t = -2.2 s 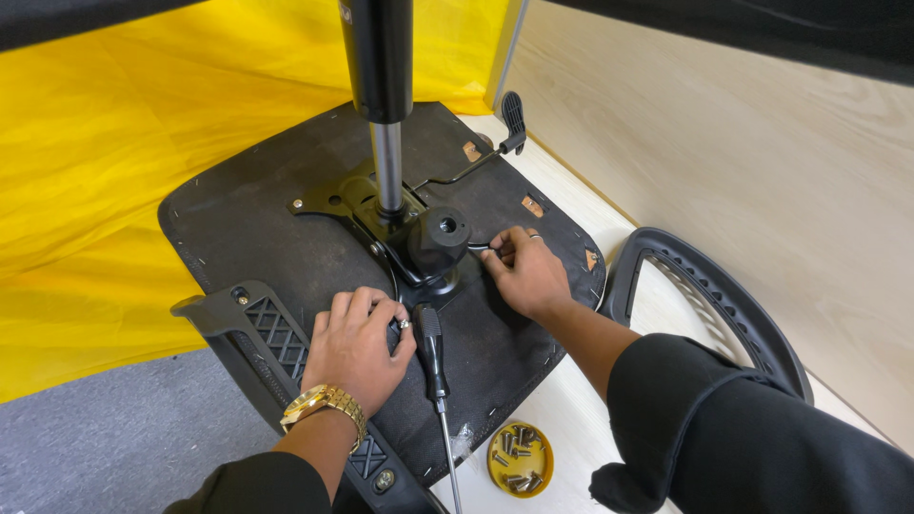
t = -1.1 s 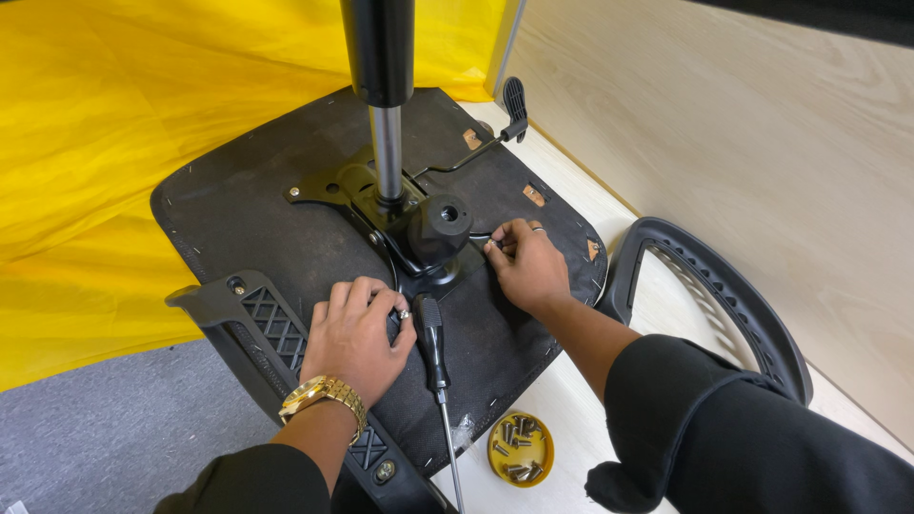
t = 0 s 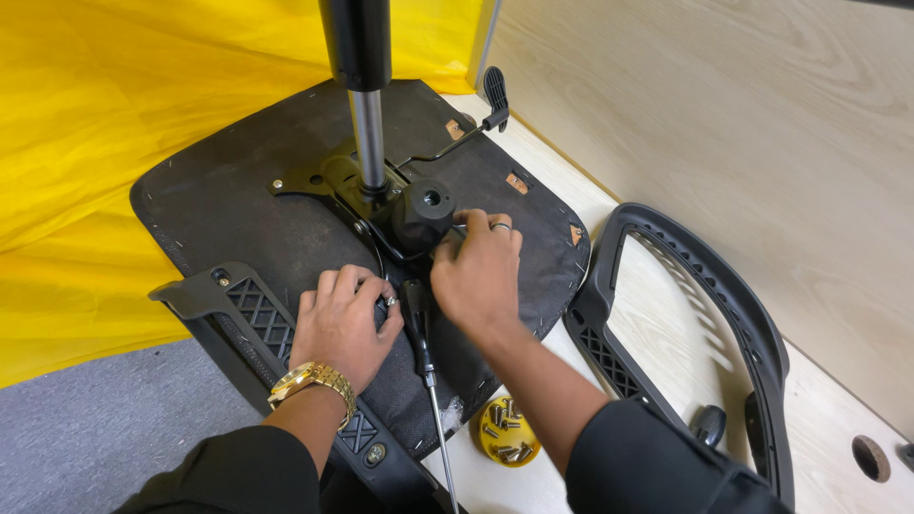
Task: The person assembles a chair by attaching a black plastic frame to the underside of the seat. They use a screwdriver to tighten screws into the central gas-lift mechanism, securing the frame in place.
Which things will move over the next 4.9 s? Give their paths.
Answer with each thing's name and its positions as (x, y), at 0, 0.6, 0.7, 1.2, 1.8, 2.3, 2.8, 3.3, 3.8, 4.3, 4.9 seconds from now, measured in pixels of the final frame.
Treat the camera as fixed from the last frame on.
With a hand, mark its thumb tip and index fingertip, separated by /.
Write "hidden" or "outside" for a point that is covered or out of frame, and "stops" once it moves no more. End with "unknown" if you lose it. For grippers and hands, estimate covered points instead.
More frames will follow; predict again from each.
black-handled screwdriver: (423, 357) (438, 427) (439, 431) (426, 392) (410, 247) (450, 190) (435, 230) (440, 221) (459, 210) (443, 206) (412, 200)
right hand: (451, 243)/(460, 220) (384, 304)/(415, 259) (389, 299)/(414, 251) (400, 310)/(427, 254) (393, 247)/(404, 178) (429, 192)/(464, 116) (409, 228)/(444, 146) (411, 223)/(480, 140) (429, 214)/(497, 131) (419, 219)/(462, 134) (391, 216)/(401, 133)

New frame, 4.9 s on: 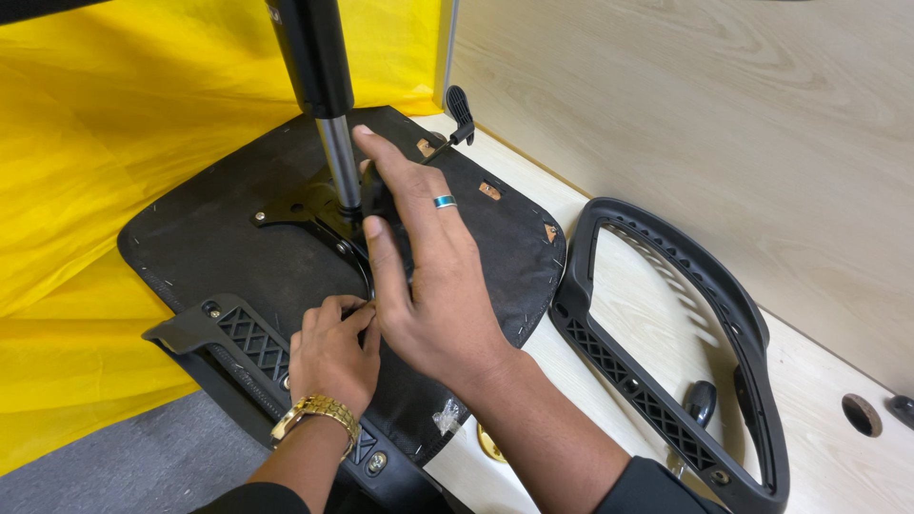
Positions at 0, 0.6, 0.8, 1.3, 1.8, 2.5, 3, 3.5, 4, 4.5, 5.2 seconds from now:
black-handled screwdriver: (383, 207) (379, 217) (380, 205) (374, 216) (360, 219) (356, 210) (381, 219) (351, 239) (348, 231) (344, 235) (338, 228)
left hand: (377, 324)/(375, 310) (378, 322)/(368, 306) (378, 321)/(369, 306) (380, 326)/(367, 310) (374, 325)/(363, 306) (386, 334)/(363, 306) (383, 322)/(371, 307) (371, 332)/(358, 310) stops
right hand: (365, 223)/(363, 146) (359, 234)/(365, 167) (372, 225)/(375, 161) (360, 233)/(355, 164) (341, 241)/(339, 173) (340, 222)/(333, 170) (358, 233)/(365, 168) (339, 261)/(326, 194) (339, 253)/(321, 196) (329, 251)/(310, 191) (329, 247)/(307, 188)

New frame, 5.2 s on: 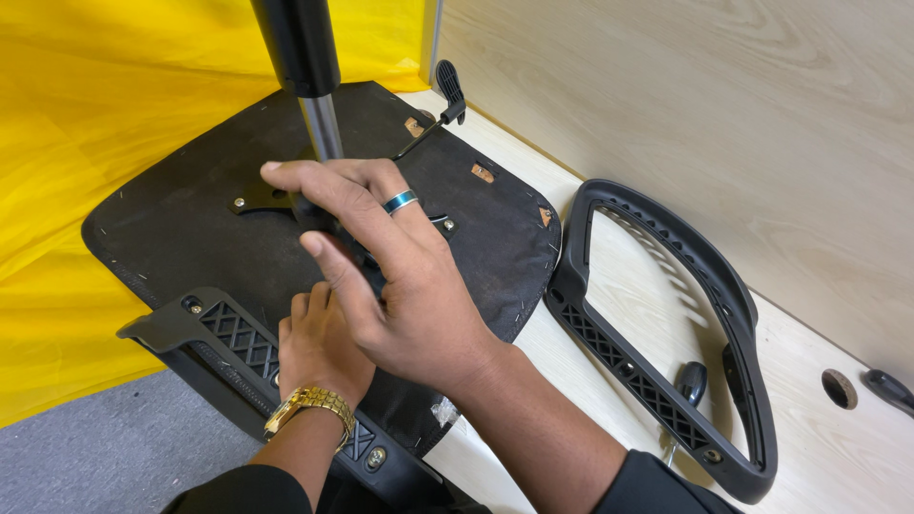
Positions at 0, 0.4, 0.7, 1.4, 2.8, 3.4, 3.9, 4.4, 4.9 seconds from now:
black-handled screwdriver: (321, 221) (326, 219) (334, 211) (319, 227) (338, 219) (326, 224) (339, 224) (345, 211) (346, 218)
right hand: (312, 242)/(284, 178) (313, 240)/(291, 170) (331, 237)/(313, 171) (315, 252)/(292, 189) (327, 244)/(312, 163) (311, 246)/(284, 173) (329, 245)/(314, 175) (346, 234)/(320, 169) (344, 242)/(319, 177)

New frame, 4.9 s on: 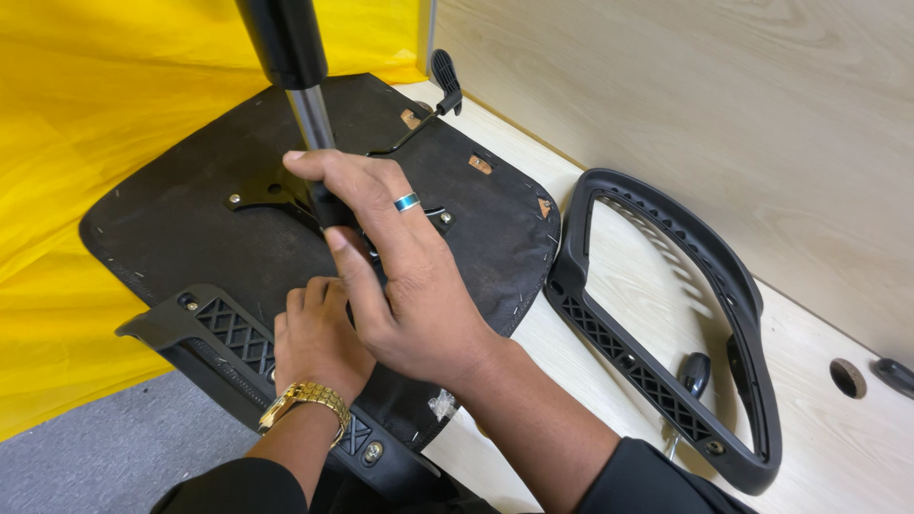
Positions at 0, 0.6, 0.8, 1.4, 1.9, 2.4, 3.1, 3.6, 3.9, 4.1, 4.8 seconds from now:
black-handled screwdriver: (333, 211) (298, 234) (300, 237) (307, 227) (319, 223) (309, 223) (317, 225) (318, 225) (317, 223) (319, 226) (310, 229)
right hand: (332, 236)/(303, 170) (293, 264)/(263, 186) (289, 267)/(268, 192) (297, 252)/(269, 180) (301, 246)/(273, 178) (302, 246)/(272, 184) (296, 248)/(277, 183) (299, 251)/(277, 180) (305, 248)/(277, 174) (309, 248)/(284, 176) (297, 256)/(269, 181)

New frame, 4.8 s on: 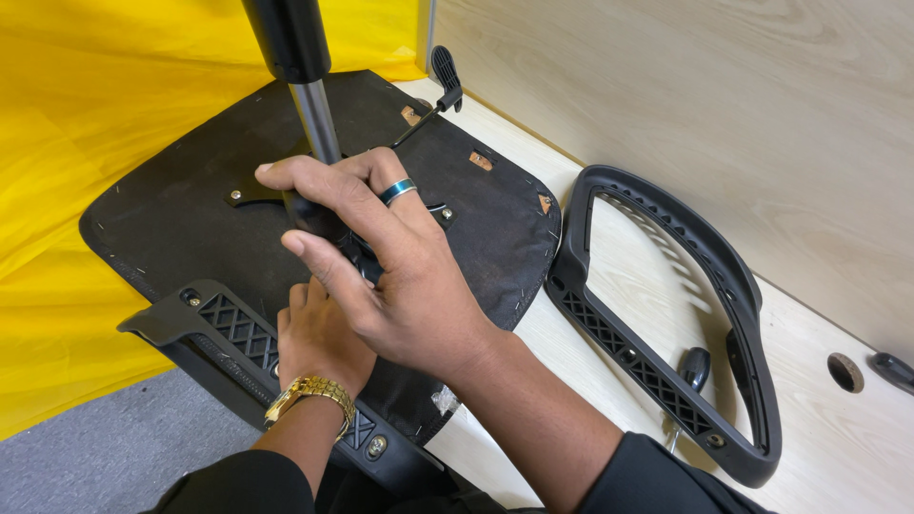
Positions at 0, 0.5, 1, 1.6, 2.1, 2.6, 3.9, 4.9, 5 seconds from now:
black-handled screwdriver: (316, 218) (308, 221) (320, 206) (325, 202) (331, 203) (353, 195) (315, 213) (320, 207) (324, 203)
right hand: (302, 246)/(274, 170) (297, 247)/(272, 175) (319, 230)/(293, 163) (312, 225)/(294, 154) (309, 228)/(292, 159) (326, 216)/(319, 141) (300, 242)/(284, 166) (318, 228)/(292, 164) (326, 220)/(298, 158)

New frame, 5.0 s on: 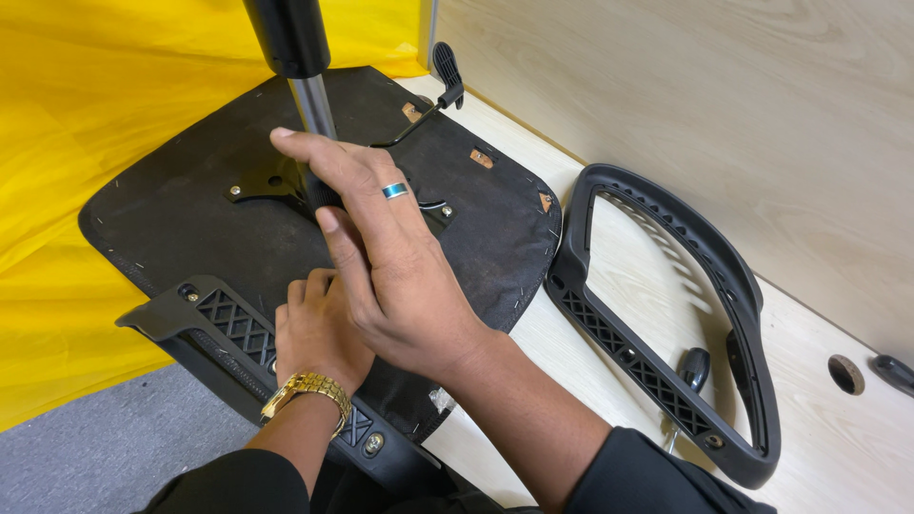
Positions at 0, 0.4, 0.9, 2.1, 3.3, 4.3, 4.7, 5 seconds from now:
black-handled screwdriver: (323, 196) (315, 194) (315, 189) (359, 199) (336, 187) (309, 221) (326, 195) (323, 207)
right hand: (324, 213)/(296, 150) (322, 221)/(285, 154) (320, 213)/(285, 153) (324, 203)/(315, 152) (320, 209)/(299, 151) (292, 238)/(260, 182) (317, 217)/(288, 162) (307, 230)/(284, 165)

